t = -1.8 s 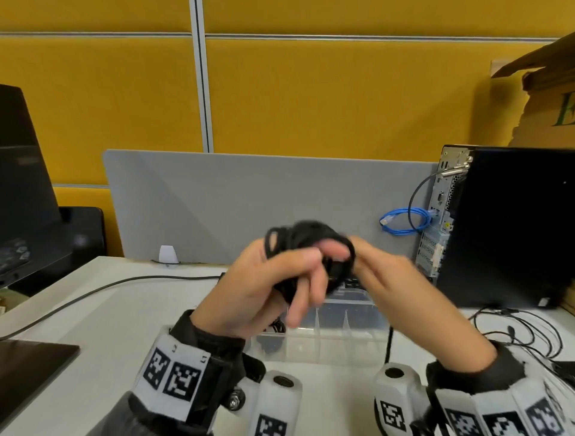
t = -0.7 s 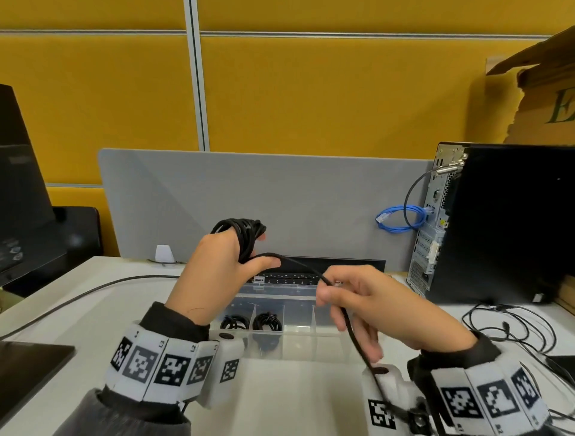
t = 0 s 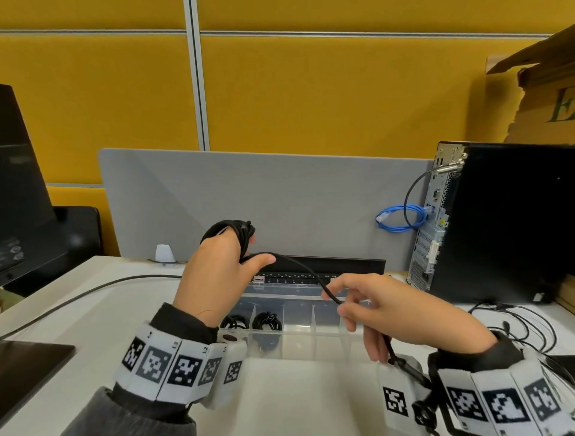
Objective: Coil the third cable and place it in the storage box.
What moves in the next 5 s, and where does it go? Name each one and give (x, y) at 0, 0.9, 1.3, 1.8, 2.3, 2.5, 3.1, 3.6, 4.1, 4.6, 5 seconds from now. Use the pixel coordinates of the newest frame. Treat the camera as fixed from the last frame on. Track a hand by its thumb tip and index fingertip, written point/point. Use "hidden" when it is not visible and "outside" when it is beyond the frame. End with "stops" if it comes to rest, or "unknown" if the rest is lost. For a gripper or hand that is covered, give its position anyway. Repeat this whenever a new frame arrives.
thick black cable: (237, 234) (256, 234) (286, 288) (295, 282) (298, 297) (314, 254) (299, 256) (311, 263) (305, 266) (311, 270) (317, 270)
left hand: (274, 244)/(257, 229) (259, 213)/(276, 213) (293, 245)/(306, 317) (291, 217)/(284, 289) (302, 230)/(286, 255) (319, 272)/(315, 234) (287, 226)/(301, 251) (290, 231)/(316, 242) (294, 224)/(309, 251) (299, 236)/(306, 261) (301, 240)/(319, 252)
right hand: (337, 303)/(320, 299) (307, 299)/(283, 296) (295, 274)/(319, 288) (290, 284)/(308, 295) (285, 285)/(323, 291) (324, 243)/(344, 266) (328, 241)/(319, 270) (337, 240)/(327, 237) (323, 251)/(305, 251) (309, 292)/(309, 253) (319, 292)/(308, 257)

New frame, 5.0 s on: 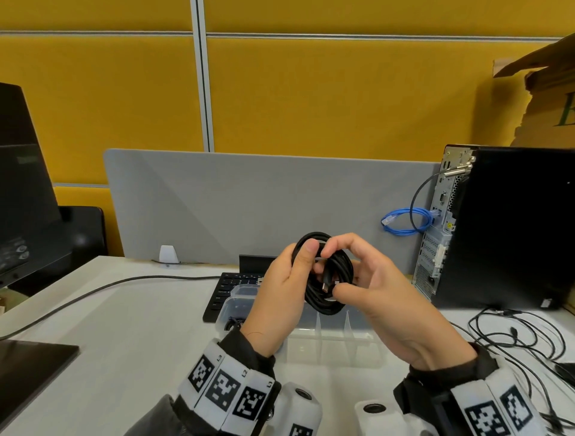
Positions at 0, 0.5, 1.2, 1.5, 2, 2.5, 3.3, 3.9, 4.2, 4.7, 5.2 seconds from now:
thick black cable: (325, 273) (326, 272) (305, 263) (296, 261) (309, 270) (299, 255) (326, 279) (321, 273) (314, 282) (316, 270) (311, 280)
left hand: (310, 243)/(328, 255) (309, 236)/(332, 256) (290, 231)/(312, 261) (280, 222)/(285, 261) (317, 247)/(312, 243) (287, 236)/(300, 237) (327, 250)/(337, 255) (316, 247)/(327, 220) (308, 244)/(323, 250) (322, 250)/(323, 241) (312, 251)/(315, 253)
right hand: (327, 296)/(317, 261) (315, 277)/(315, 263) (323, 254)/(316, 253) (320, 253)/(326, 255) (314, 272)/(312, 270) (331, 250)/(331, 287) (340, 251)/(330, 244) (311, 290)/(322, 241) (309, 271)/(309, 269) (331, 292)/(335, 285) (321, 278)/(314, 282)

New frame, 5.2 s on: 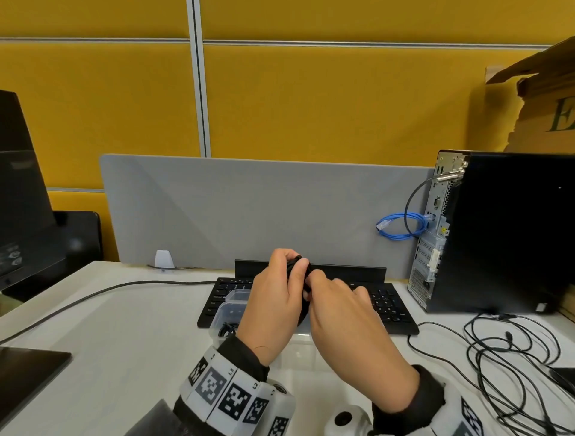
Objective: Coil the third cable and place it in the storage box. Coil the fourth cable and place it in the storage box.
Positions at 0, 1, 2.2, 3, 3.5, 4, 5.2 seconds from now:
thick black cable: (303, 286) (297, 275) (269, 297) (297, 324) (293, 336) (294, 343) (298, 340)
left hand: (304, 257)/(308, 258) (277, 232)/(284, 264) (272, 252)/(264, 251) (282, 339)/(287, 330) (274, 340)/(279, 335) stops
right hand: (313, 284)/(306, 287) (313, 267)/(300, 268) (285, 288)/(268, 290) (292, 309)/(294, 311) (289, 329)/(294, 332) (296, 340)/(285, 336) (362, 296)/(367, 292)

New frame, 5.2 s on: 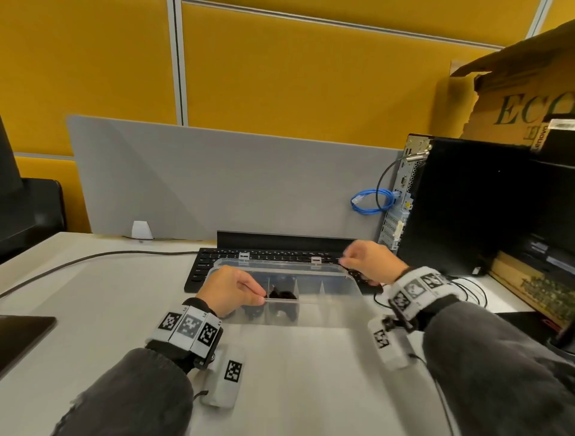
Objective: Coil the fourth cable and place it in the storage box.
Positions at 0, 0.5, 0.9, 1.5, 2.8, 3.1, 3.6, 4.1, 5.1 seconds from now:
thin black USB cable: (465, 291) (458, 302) (482, 148) (274, 195) (309, 205) (319, 237) (300, 206) (307, 211) (207, 177)
left hand: (265, 299)/(267, 294) (303, 279)/(296, 247) (340, 197)/(309, 225) (186, 148)/(201, 167) (296, 201)/(310, 195) (305, 228)/(312, 263) (277, 200)/(297, 205) (279, 198)/(307, 198) (145, 170)/(173, 162)
right hand: (339, 259)/(343, 257) (416, 252)/(411, 254) (483, 164)/(465, 169) (435, 275)/(446, 263) (293, 259)/(280, 272) (326, 226)/(323, 234) (307, 255)/(309, 275) (298, 268)/(294, 289) (406, 236)/(418, 261)

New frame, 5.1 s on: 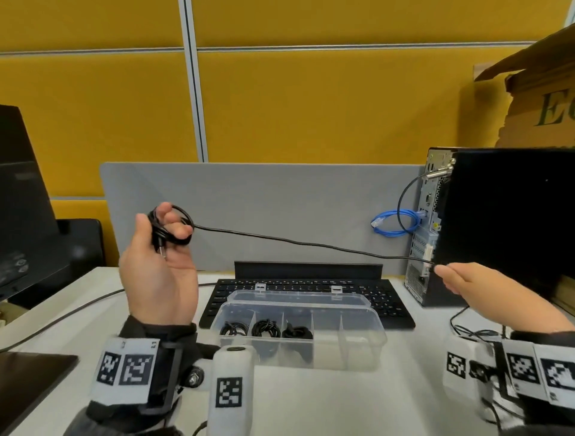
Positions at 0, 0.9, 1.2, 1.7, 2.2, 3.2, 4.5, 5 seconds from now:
thin black USB cable: (175, 228) (291, 299) (281, 258) (279, 252) (303, 300) (292, 271) (257, 284) (272, 252)
left hand: (140, 216)/(164, 207) (304, 258)/(318, 311) (277, 236)/(306, 241) (270, 226)/(309, 234) (313, 278)/(329, 309) (309, 286)/(323, 262) (283, 297)/(270, 310) (273, 237)/(302, 237)
right hand: (432, 266)/(449, 295) (342, 241)/(336, 244) (296, 316)/(295, 341) (317, 304)/(318, 326) (326, 249)/(331, 259) (311, 273)/(328, 285) (386, 238)/(393, 244) (296, 336)/(285, 347)

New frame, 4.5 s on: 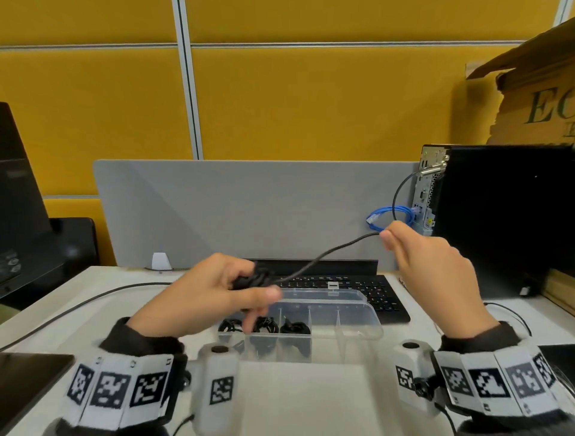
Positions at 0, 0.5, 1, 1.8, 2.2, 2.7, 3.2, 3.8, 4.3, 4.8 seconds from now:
thin black USB cable: (256, 280) (271, 248) (322, 291) (307, 287) (309, 274) (312, 270) (298, 266) (283, 259) (290, 265) (321, 276)
left hand: (283, 291)/(270, 305) (273, 233)/(301, 232) (334, 301)/(347, 303) (318, 281)/(314, 299) (316, 261)/(329, 266) (303, 250)/(327, 254) (289, 244)/(305, 265) (279, 241)/(280, 259) (286, 250)/(284, 266) (319, 263)/(314, 283)
right hand: (383, 233)/(389, 239) (296, 330)/(285, 341) (341, 242)/(327, 254) (311, 260)/(290, 271) (322, 255)/(323, 277) (331, 247)/(317, 242) (300, 268)/(300, 243) (317, 242)/(315, 243) (323, 251)/(321, 273) (329, 245)/(315, 250)

